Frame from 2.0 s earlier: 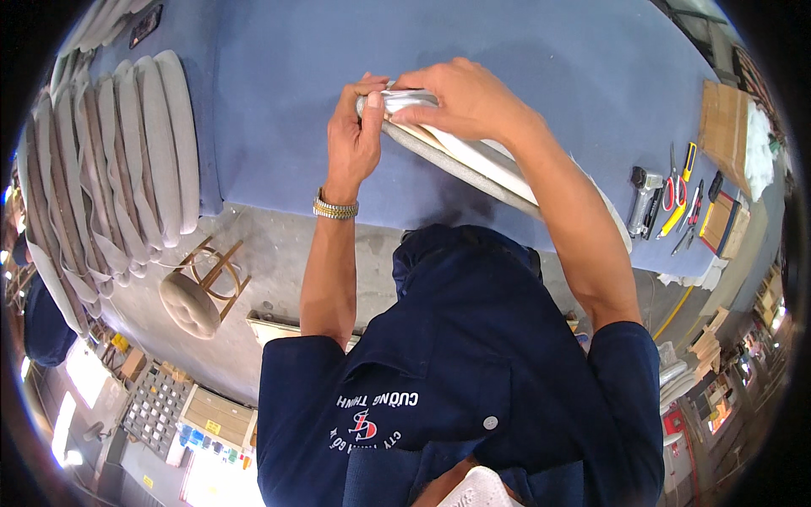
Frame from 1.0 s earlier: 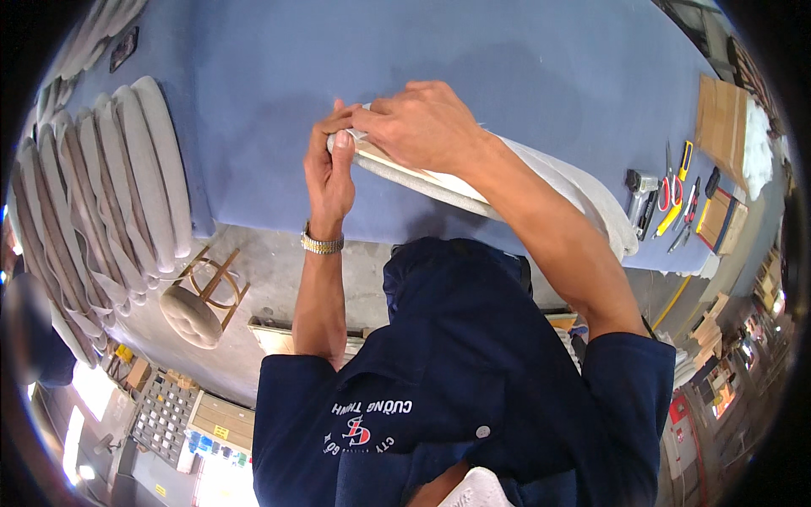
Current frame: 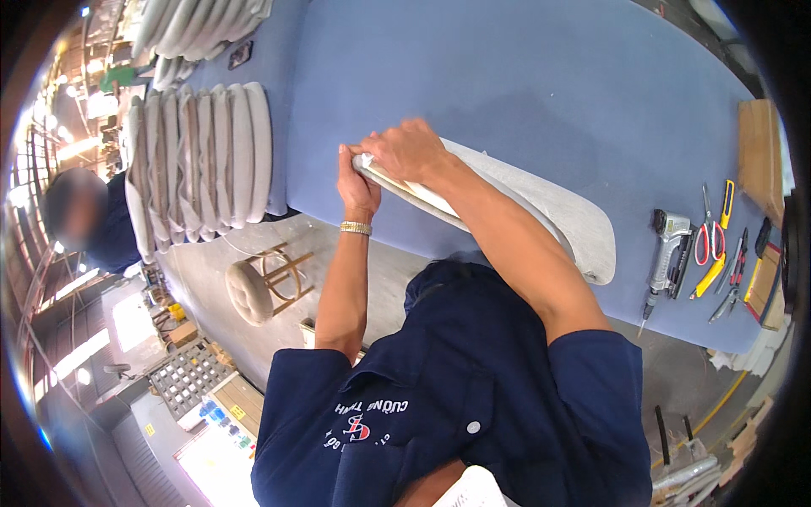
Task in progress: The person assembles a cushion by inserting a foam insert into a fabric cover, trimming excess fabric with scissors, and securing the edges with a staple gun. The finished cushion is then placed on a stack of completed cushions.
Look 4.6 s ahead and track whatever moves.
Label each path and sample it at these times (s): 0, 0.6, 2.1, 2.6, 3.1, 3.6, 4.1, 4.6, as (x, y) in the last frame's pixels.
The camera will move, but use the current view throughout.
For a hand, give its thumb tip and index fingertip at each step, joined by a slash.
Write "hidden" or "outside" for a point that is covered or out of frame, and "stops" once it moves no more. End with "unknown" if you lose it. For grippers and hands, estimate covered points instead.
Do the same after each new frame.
light grey fabric-covered cushion: (497, 196) (498, 228) (517, 232) (522, 233) (522, 229) stops
round wooden stool: hidden hidden (645, 301) (645, 301) (645, 301) (645, 301) (632, 318) (620, 331)
left hand: (340, 146)/(363, 145) (346, 154)/(386, 152) (431, 224)/(408, 210) (425, 225)/(413, 202) (418, 223)/(424, 218) (428, 311)/(425, 311) (461, 330)/(458, 326) (429, 296)/(428, 293)
right hand: (377, 160)/(374, 153) (398, 176)/(395, 164) (590, 229)/(615, 208) (579, 269)/(580, 260) (534, 327)/(532, 324) (622, 293)/(621, 294) (642, 286)/(641, 283) (595, 333)/(586, 340)

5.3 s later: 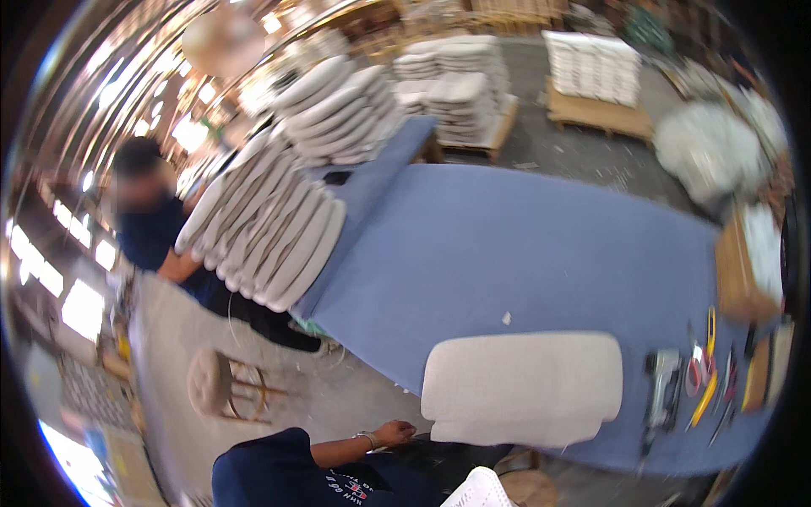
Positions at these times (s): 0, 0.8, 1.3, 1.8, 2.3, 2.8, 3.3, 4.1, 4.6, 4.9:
light grey fabric-covered cushion: (522, 387) (522, 387) (522, 387) (522, 387) (524, 387) (527, 342) (528, 341) (536, 342) (553, 343) (545, 336)
round wooden stool: (528, 489) (524, 469) (521, 457) stops
left hand: (416, 429)/(415, 430) (462, 455)/(452, 451) (467, 430)/(441, 425) (453, 456)/(428, 442) (470, 401)/(455, 383) (457, 318)/(443, 322) (429, 323)/(440, 317) (428, 342)/(438, 334) (462, 353)/(447, 338) (452, 340)/(441, 332)
right hand: (536, 473)/(528, 473) (630, 320)/(622, 316) (630, 293)/(622, 295) (629, 281)/(624, 276) (639, 299)/(622, 294) (612, 288)/(608, 251) (456, 341)/(441, 314) (448, 351)/(442, 331) (450, 353)/(440, 327) (472, 363)/(440, 316)

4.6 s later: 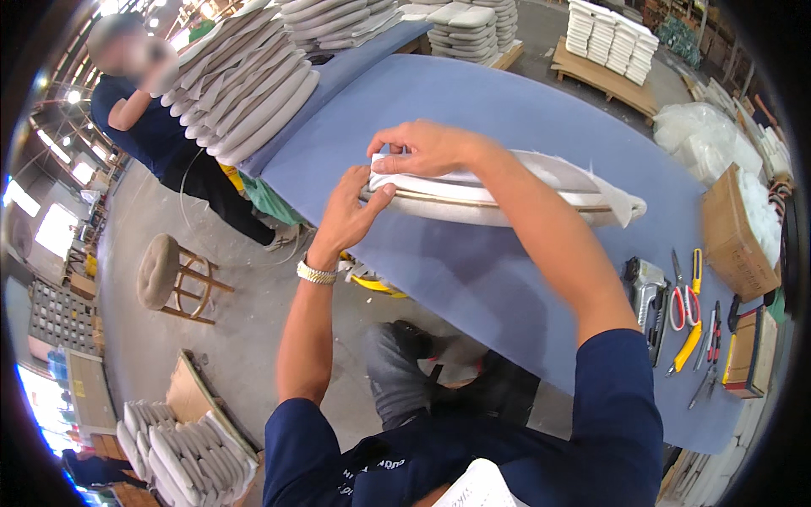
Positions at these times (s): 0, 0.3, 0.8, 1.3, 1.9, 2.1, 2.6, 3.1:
light grey fabric-covered cushion: (507, 190) (497, 181) (488, 182) (502, 248) (496, 254) (498, 225) (497, 216) (498, 195)
left hand: (393, 185)/(380, 174) (384, 168)/(373, 165) (369, 178)/(357, 184) (364, 256)/(360, 243) (374, 245)/(367, 227) (365, 205)/(357, 192) (369, 205)/(354, 195) (368, 186)/(353, 175)
right hand: (377, 178)/(373, 156) (402, 192)/(375, 141) (389, 184)/(378, 159) (383, 251)/(372, 241) (387, 245)/(379, 225) (374, 209)/(365, 185) (377, 201)/(368, 180) (374, 181)/(370, 164)

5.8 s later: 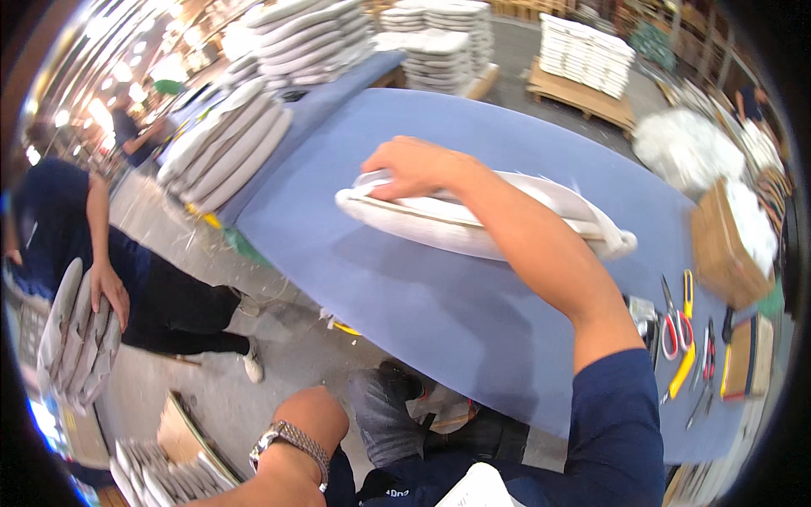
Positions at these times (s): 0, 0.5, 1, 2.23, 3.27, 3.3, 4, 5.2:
light grey fabric-covered cushion: (482, 213) (473, 273) (462, 299) (462, 297) (483, 233) (485, 231) (487, 248) (514, 286)
right hand: (377, 194)/(365, 178) (371, 265)/(363, 242) (371, 294)/(374, 285) (383, 284)/(391, 280) (368, 217)/(374, 214) (366, 219)/(373, 216) (359, 251)/(362, 243) (369, 272)/(368, 259)

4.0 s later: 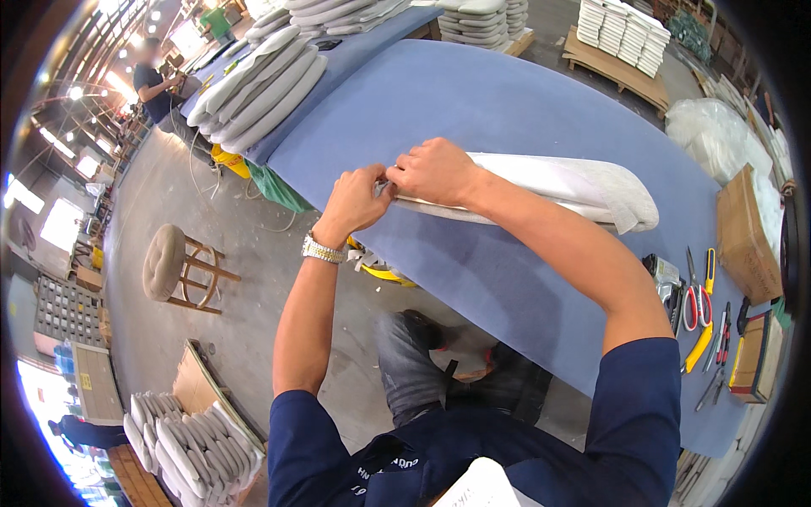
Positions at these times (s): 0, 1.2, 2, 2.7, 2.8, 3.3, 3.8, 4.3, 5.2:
light grey fabric-covered cushion: (526, 190) (549, 232) (533, 235) (524, 231) (522, 229) (529, 226) (523, 226) (514, 229) (512, 192)
left hand: (392, 186)/(382, 182) (398, 202)/(392, 192) (389, 203)/(382, 190) (393, 201)/(392, 190) (393, 202)/(390, 193) (393, 200)/(391, 188) (386, 204)/(391, 188) (409, 244)/(405, 204) (392, 250)/(383, 223)
right hand: (401, 182)/(404, 175) (407, 207)/(406, 195) (396, 205)/(396, 194) (399, 202)/(396, 188) (398, 205)/(395, 191) (400, 199)/(402, 189) (402, 195)/(404, 184) (432, 218)/(419, 205) (414, 218)/(406, 215)

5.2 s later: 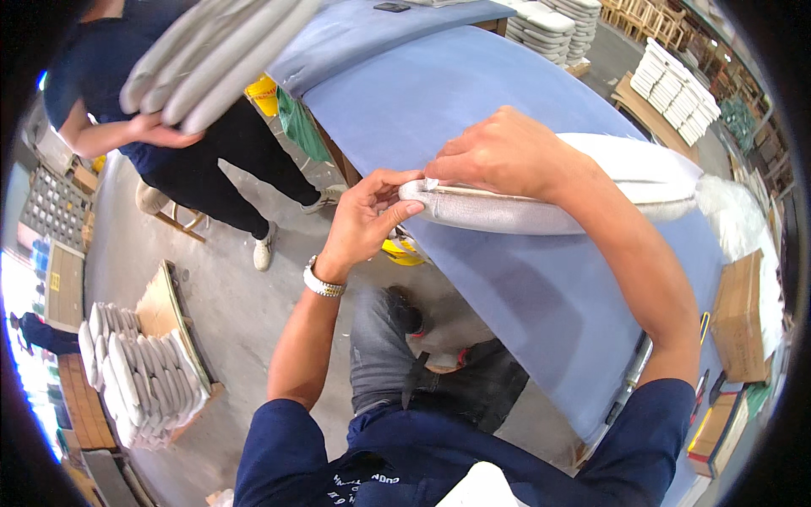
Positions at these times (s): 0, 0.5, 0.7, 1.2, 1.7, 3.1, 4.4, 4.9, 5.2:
light grey fabric-covered cushion: (558, 184) (549, 177) (547, 178) (561, 206) (569, 218) (563, 198) (555, 251) stops
left hand: (419, 206)/(417, 177) (425, 191)/(423, 171) (421, 198)/(419, 180) (461, 204)/(450, 172) (466, 179)/(454, 153) (451, 138)/(440, 150) (410, 204)/(414, 183) (404, 211)/(407, 192) (409, 225)/(405, 207)
right hand: (455, 177)/(448, 173) (449, 170)/(450, 162) (440, 174)/(442, 169) (460, 183)/(462, 172) (462, 164)/(473, 159) (463, 141)/(474, 126) (435, 202)/(423, 190) (422, 204)/(424, 196) (423, 217)/(430, 212)

